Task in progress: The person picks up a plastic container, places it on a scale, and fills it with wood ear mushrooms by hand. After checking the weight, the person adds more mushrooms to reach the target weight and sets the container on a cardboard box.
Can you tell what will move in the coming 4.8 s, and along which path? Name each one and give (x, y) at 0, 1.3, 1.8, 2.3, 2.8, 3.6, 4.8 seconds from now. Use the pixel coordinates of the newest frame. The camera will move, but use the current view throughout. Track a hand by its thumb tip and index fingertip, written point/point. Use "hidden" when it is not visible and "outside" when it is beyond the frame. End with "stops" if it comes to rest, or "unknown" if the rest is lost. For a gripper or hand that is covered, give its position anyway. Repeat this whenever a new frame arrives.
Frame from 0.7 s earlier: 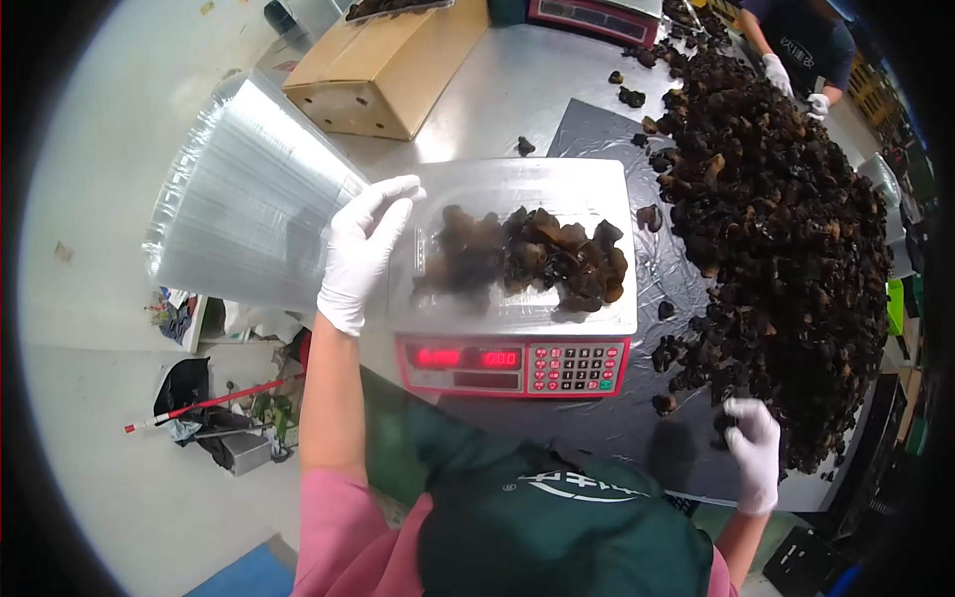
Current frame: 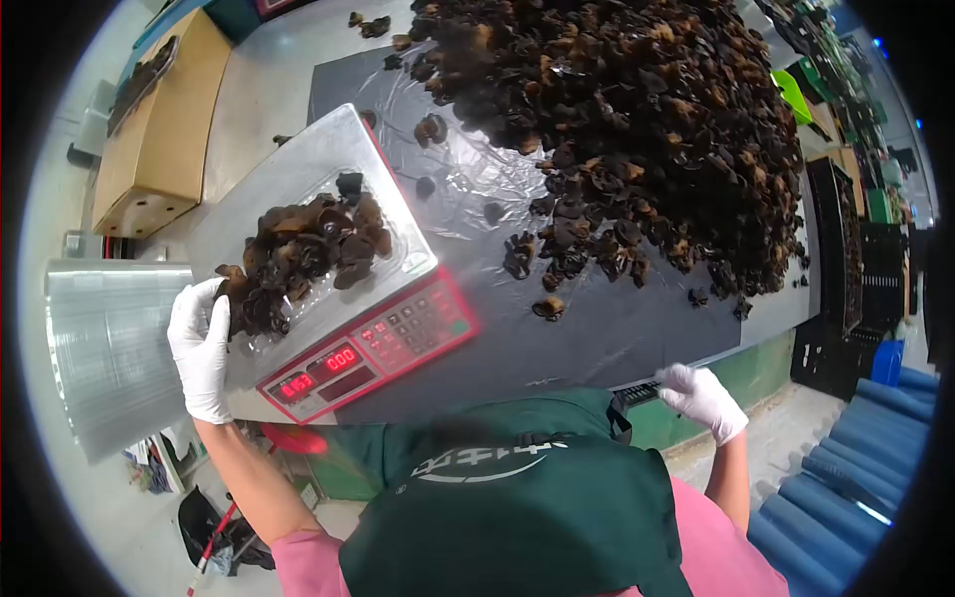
small clump of dark wood ear mushrooms: (519, 255) (528, 238) hidden hidden hidden hidden hidden
small brown wood ear mushroom piece: (549, 307) (549, 307) (549, 307) (549, 307) (549, 307) (542, 284) hidden
left hand: (224, 302)/(221, 286) (250, 360)/(244, 341) (267, 360)/(242, 347) (230, 367)/(207, 351) (238, 344)/(225, 331) (238, 353)/(229, 342) (224, 384)/(211, 376)
right hand: (662, 393)/(659, 370) (513, 240)/(517, 226) (274, 290)/(266, 267) (507, 200)/(499, 175) (612, 279)/(606, 262) (544, 293)/(543, 270) (223, 243)/(206, 211)

